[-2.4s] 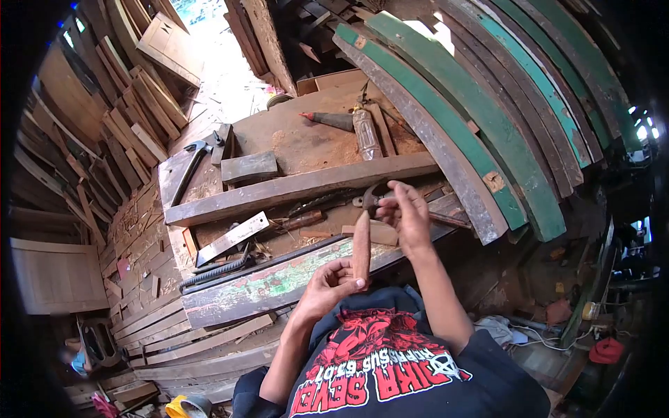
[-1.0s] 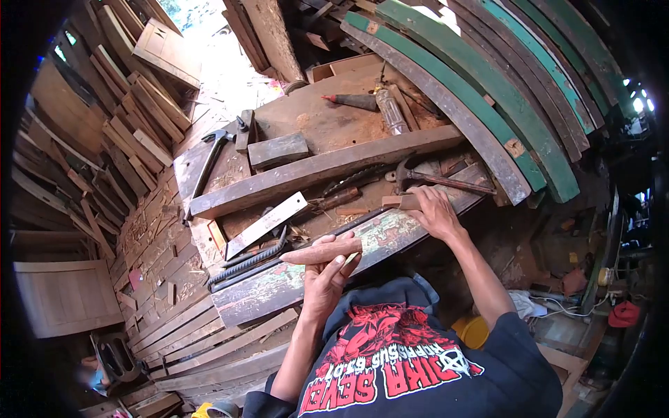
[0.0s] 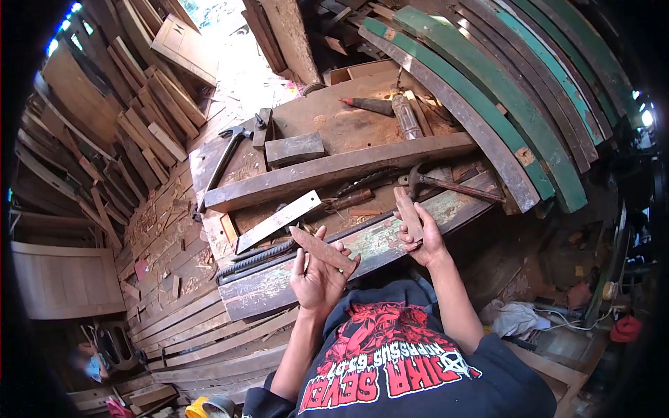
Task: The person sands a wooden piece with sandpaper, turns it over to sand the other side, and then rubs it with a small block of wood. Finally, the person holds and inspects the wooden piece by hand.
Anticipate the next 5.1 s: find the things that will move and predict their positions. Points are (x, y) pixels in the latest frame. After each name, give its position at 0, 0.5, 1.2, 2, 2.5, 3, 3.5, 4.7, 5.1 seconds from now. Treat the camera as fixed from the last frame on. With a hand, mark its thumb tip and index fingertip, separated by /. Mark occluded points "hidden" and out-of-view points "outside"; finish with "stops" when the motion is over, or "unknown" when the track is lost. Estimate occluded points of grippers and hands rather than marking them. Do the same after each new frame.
pointed wooden peg: (323, 251) (354, 266) (357, 264) (355, 259) (355, 260) (358, 260) (359, 262) (366, 266) (371, 258)
wood block wrapped in sandpaper: (409, 215) (394, 219) (356, 233) (358, 240) (351, 236) (355, 240) (357, 241) (361, 252) (363, 242)
left hand: (298, 249)/(325, 228) (356, 274)/(360, 263) (355, 264)/(364, 279) (353, 261)/(365, 278) (353, 266)/(358, 257) (356, 264)/(361, 256) (361, 268)/(356, 248) (357, 269)/(375, 275) (364, 263)/(375, 273)
right hand: (419, 202)/(398, 216) (397, 216)/(394, 226) (364, 243)/(373, 235) (364, 244)/(375, 237) (360, 241)/(370, 235) (360, 243)/(371, 236) (363, 243)/(373, 230) (365, 253)/(377, 243) (369, 246)/(378, 230)

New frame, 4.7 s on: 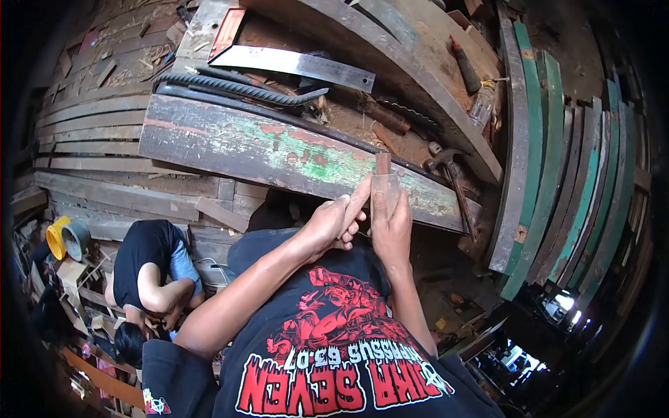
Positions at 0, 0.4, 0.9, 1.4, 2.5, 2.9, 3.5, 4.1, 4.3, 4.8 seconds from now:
left hand: (346, 194)/(360, 217) (357, 194)/(352, 209) (358, 200)/(354, 213) (357, 198)/(359, 220) (354, 196)/(354, 220) (352, 199)/(355, 225) (358, 193)/(358, 226) (351, 190)/(347, 221) stops
right hand: (381, 192)/(391, 188) (384, 186)/(398, 175) (383, 190)/(392, 185) (380, 193)/(390, 191) (377, 199)/(388, 191) (380, 197)/(393, 187) (379, 203)/(389, 197) (372, 202)/(383, 198) (373, 199)/(385, 197) (373, 202)/(381, 203)

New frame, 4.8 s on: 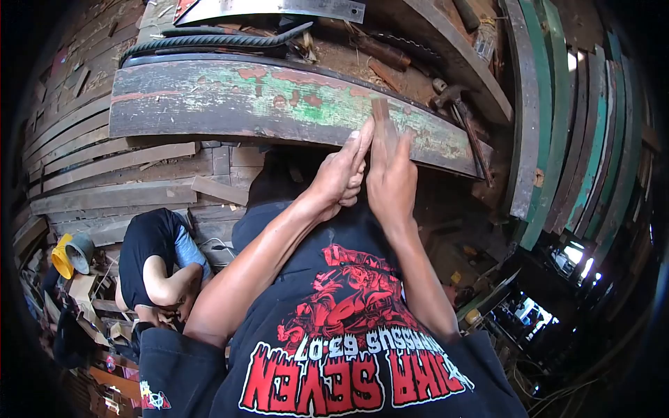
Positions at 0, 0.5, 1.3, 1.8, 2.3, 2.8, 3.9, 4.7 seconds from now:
pointed wooden peg: (363, 143) (363, 142) (367, 139) (369, 140) (367, 142) (367, 142) (366, 138) (332, 159)
wood block wrapped in sandpaper: (384, 131) (384, 130) (387, 131) (390, 132) (392, 140) (390, 134) (375, 104) (448, 127)
left hand: (354, 129)/(357, 168) (354, 128)/(356, 169) (367, 128)/(362, 175) (370, 131)/(364, 171) (371, 135)/(366, 164) (371, 138)/(368, 134) (368, 133)/(369, 166) (322, 137)/(349, 168)
right hand: (381, 141)/(389, 143) (381, 141)/(391, 139) (383, 143)/(396, 133) (385, 138)/(396, 133) (389, 142)/(398, 139) (388, 145)/(399, 136) (380, 130)/(392, 129) (454, 121)/(439, 117)

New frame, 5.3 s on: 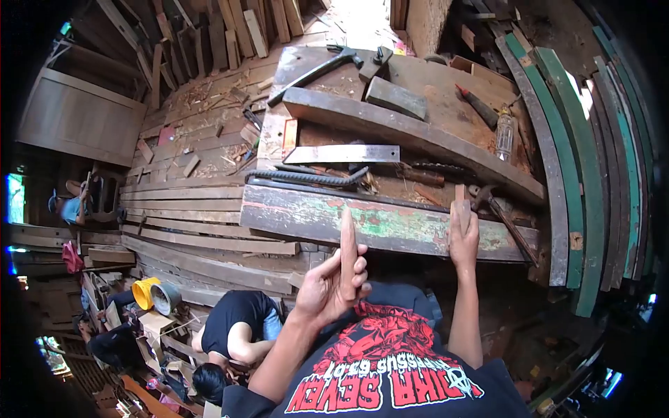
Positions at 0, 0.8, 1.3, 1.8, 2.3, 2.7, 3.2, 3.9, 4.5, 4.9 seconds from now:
pointed wooden peg: (348, 251) (343, 265) (329, 217) (349, 204) (344, 206) (349, 217) (351, 212) (380, 220) (405, 213) (408, 222)
wood block wrapped in sandpaper: (461, 210) (458, 223) (460, 220) (497, 232) (498, 235) (503, 236) stops
left hand: (338, 248)/(364, 247) (311, 268)/(371, 255) (318, 226)/(334, 201) (353, 220)/(346, 181) (359, 220)/(342, 176) (368, 244)/(345, 181) (341, 187)/(357, 183) (281, 183)/(298, 183) (340, 203)/(340, 188) (353, 212)/(353, 214)
right hand: (456, 213)/(458, 211) (452, 225)/(464, 222) (453, 222)/(464, 221) (491, 235)/(502, 233) (502, 241)/(510, 239) (502, 244)/(515, 245) (446, 222)/(455, 202) (404, 224)/(399, 222) (436, 212)/(425, 213) (454, 210)/(423, 218)

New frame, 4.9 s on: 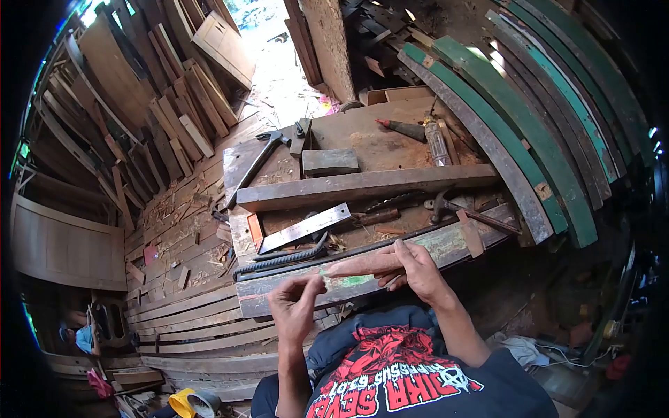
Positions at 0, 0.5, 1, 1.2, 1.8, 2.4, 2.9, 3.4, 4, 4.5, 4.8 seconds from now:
pointed wooden peg: (366, 265) (341, 269) (324, 291) (323, 292) (322, 297) (338, 286) (319, 286) (333, 287) (339, 291) (296, 304) (296, 329)
left hand: (318, 277)/(319, 279) (346, 268)/(343, 260) (285, 256)/(299, 264) (280, 253)/(290, 273) (264, 250)/(278, 257) (304, 256)/(307, 255) (295, 270)/(314, 270) (313, 276)/(319, 272) (321, 277)/(334, 273) (273, 292)/(298, 291) (250, 297)/(260, 312)
right hand: (397, 240)/(378, 256) (350, 284)/(343, 271) (336, 308)/(337, 305) (334, 304)/(338, 307) (331, 312)/(342, 307) (340, 290)/(343, 291) (329, 299)/(316, 276) (337, 293)/(337, 288) (329, 302)/(337, 289) (295, 313)/(312, 309) (287, 328)/(306, 329)

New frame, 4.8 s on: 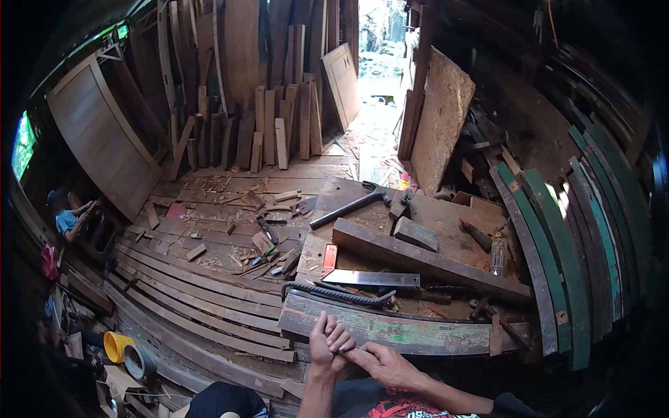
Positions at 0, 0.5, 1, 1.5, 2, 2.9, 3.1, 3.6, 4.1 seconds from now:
pointed wooden peg: (355, 356) (383, 337) (360, 350) (383, 321) (368, 322) (390, 340) (388, 343) (391, 343) (395, 348)
wood block wrapped in sandpaper: (495, 336) (495, 336) (495, 336) (495, 336) (495, 336) (497, 331) (494, 331) (427, 326) (406, 320)
left hand: (320, 312)/(328, 330) (372, 309)/(383, 313) (329, 293)/(335, 310) (360, 321)/(377, 320) (368, 326)/(371, 332) (389, 347)/(376, 353) (389, 349)/(375, 357) (391, 346)/(396, 353) (391, 345)/(403, 352)
right hand: (355, 352)/(359, 360) (380, 338)/(373, 341) (369, 352)/(367, 368) (376, 344)/(370, 355) (402, 348)/(405, 344) (493, 340)/(506, 334) (492, 338)/(502, 334) (438, 323)/(426, 324) (412, 330)/(411, 317)

